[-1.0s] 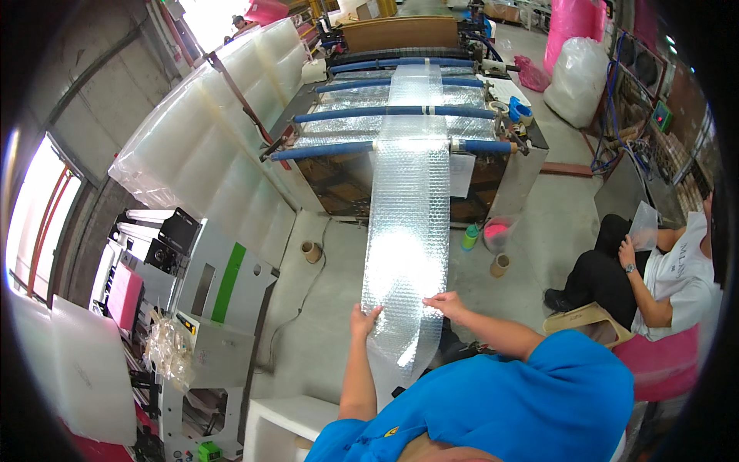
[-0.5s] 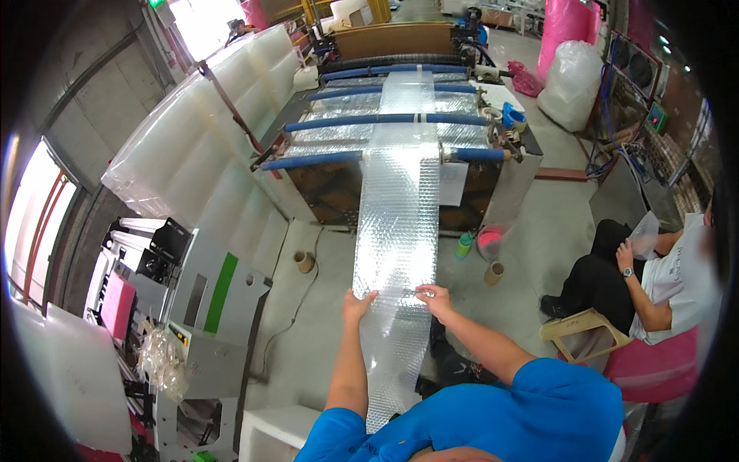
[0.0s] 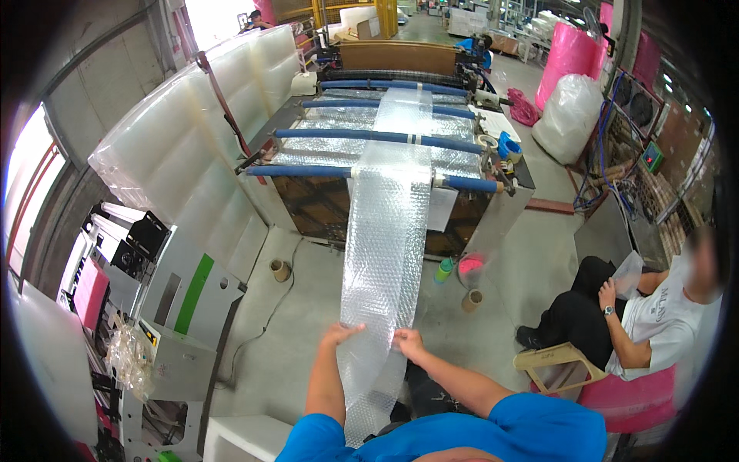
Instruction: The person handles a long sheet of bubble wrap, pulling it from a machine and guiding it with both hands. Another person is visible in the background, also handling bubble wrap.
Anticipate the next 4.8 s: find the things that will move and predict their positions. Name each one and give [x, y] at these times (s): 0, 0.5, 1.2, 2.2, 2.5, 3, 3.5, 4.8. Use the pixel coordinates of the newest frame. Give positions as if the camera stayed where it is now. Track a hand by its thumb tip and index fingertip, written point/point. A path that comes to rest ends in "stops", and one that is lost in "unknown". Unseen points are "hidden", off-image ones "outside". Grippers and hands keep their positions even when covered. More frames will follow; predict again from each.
long clear bubble wrap sheet: [386, 254] [381, 255] [378, 275] [389, 253] [389, 241] [383, 233] [376, 259] [383, 241]
left hand: [365, 326]/[350, 325] [356, 351]/[342, 344] [337, 366]/[328, 367] [352, 371]/[335, 371] [356, 335]/[339, 334] [349, 299]/[338, 303] [342, 344]/[318, 338] [337, 339]/[333, 344]
right hand: [395, 336]/[392, 333] [400, 334]/[395, 340] [391, 341]/[394, 342] [393, 344]/[397, 345] [397, 307]/[401, 309] [399, 260]/[402, 262] [383, 334]/[386, 338] [390, 337]/[395, 340]

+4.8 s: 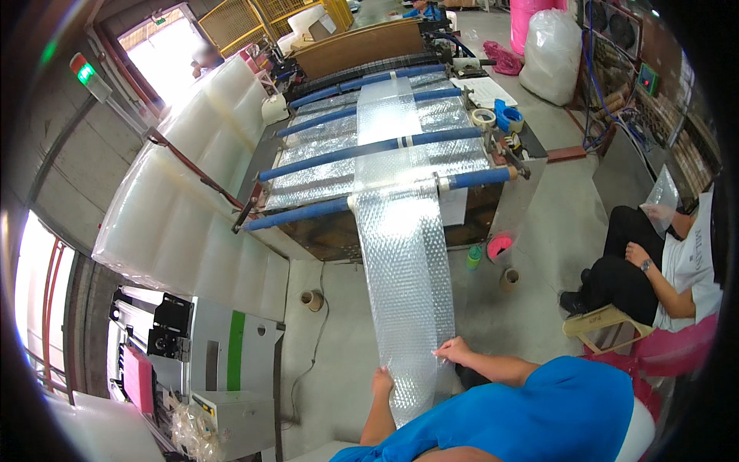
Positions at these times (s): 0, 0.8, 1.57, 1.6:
long clear bubble wrap sheet: [403, 256] [402, 238] [407, 280] [407, 283]
left hand: [384, 366]/[381, 370] [380, 311]/[377, 316] [392, 363]/[377, 364] [391, 365]/[376, 365]
right hand: [435, 353]/[440, 354] [430, 295]/[434, 296] [432, 348]/[435, 344] [432, 356]/[435, 352]

